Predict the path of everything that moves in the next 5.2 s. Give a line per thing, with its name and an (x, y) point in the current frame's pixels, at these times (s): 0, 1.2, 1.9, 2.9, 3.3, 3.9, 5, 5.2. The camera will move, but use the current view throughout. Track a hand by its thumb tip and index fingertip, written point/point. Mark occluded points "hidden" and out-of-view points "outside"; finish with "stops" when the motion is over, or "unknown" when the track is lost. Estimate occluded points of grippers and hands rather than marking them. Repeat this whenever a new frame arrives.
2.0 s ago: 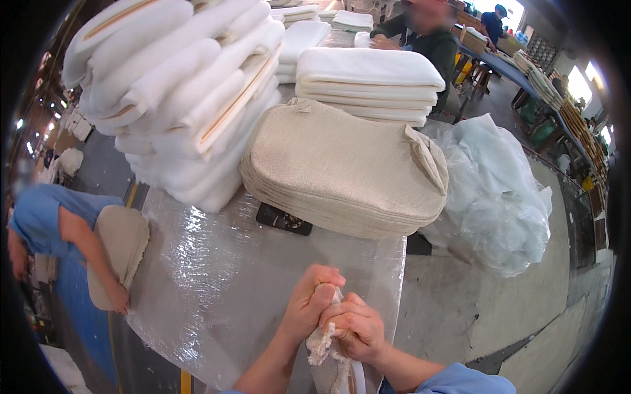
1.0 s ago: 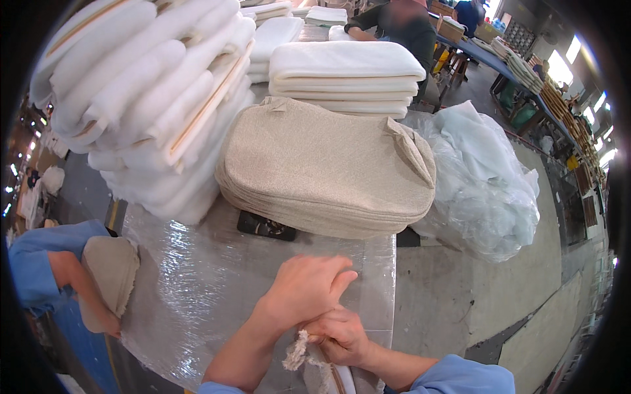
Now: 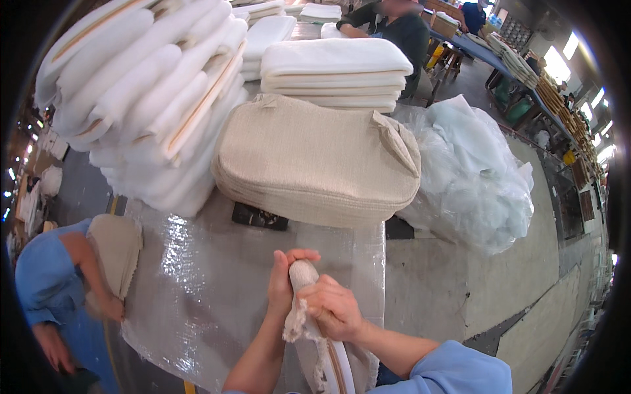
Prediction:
beige fabric-covered cushion panel: (319, 347) (320, 333) (319, 371) (336, 366) (334, 359) (328, 362) (330, 378) (334, 380)
left hand: (275, 249)/(313, 256) (219, 366)/(225, 350) outside (306, 345)/(297, 346) (298, 340)/(293, 346) (279, 357)/(270, 358) (281, 387)/(272, 386) (282, 388)/(275, 387)
right hand: (304, 306)/(302, 304) (410, 268)/(383, 264) (398, 319)/(381, 313) (344, 319)/(349, 314) (337, 312)/(341, 311) (335, 312)/(341, 311) (341, 339)/(345, 332) (344, 353)/(351, 338)

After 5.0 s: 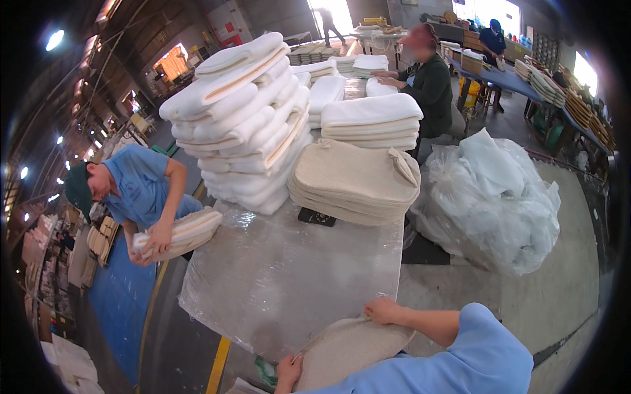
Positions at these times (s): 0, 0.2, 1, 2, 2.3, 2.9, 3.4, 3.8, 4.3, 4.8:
beige fabric-covered cushion panel: (347, 353) (350, 353) (347, 349) (337, 348) (335, 345) (354, 285) (356, 343) (350, 355) (356, 355) (346, 352)
left hand: (304, 354)/(296, 356) (304, 355)/(298, 359) (296, 348)/(290, 353) (296, 366)/(289, 360) (272, 360)/(283, 355) (315, 293)/(308, 285) (339, 344)/(327, 339) (335, 339)/(328, 339) (314, 345)/(309, 350) (297, 361)/(283, 355)
right hand: (361, 315)/(366, 313) (360, 322)/(369, 316) (358, 317)/(358, 308) (369, 349)/(350, 335) (369, 354)/(344, 339) (380, 308)/(376, 286) (381, 353)/(380, 347) (334, 339)/(334, 334) (338, 329)/(336, 324) (345, 325)/(343, 302)

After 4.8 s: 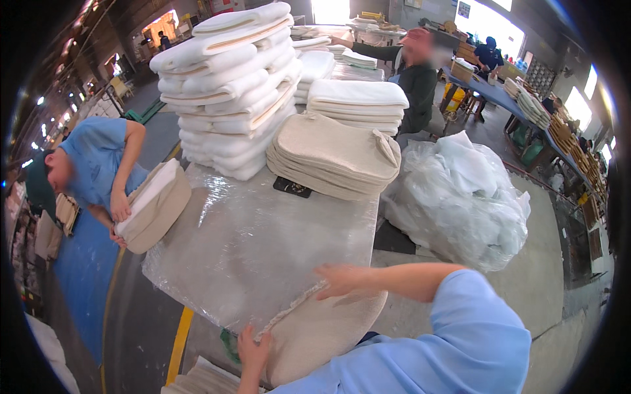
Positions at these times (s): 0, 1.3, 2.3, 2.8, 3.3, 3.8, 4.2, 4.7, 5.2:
beige fabric-covered cushion panel: (320, 327) (335, 329) (323, 325) (324, 338) (326, 336) (345, 341) (341, 335) (345, 337) (360, 338)
left hand: (269, 334)/(253, 327) (278, 344)/(271, 348) (266, 358)/(266, 352) (271, 362)/(271, 357) (314, 329)/(298, 311) (316, 322)/(310, 320) (288, 325)/(279, 320) (292, 368)/(289, 375) (288, 368)/(283, 382)
right hand: (321, 297)/(320, 274) (347, 290)/(365, 290) (367, 272)/(368, 273) (361, 289)/(373, 288) (349, 300)/(343, 294) (351, 303)/(344, 299) (350, 299)/(350, 276) (369, 313)/(391, 300) (365, 309)/(387, 310)

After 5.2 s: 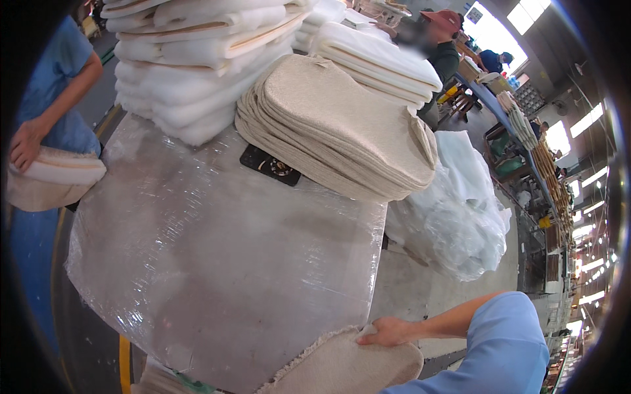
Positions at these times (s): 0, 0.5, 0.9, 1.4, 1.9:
beige fabric-covered cushion panel: (345, 368) (325, 363) (309, 366) (309, 378) (317, 346)
left hand: outside (275, 391)/(258, 385) (283, 388)/(268, 375) outside outside
right hand: (356, 342)/(376, 336) (353, 332)/(362, 321) (333, 386)/(328, 367) (374, 293)/(351, 314) (372, 205)/(329, 229)

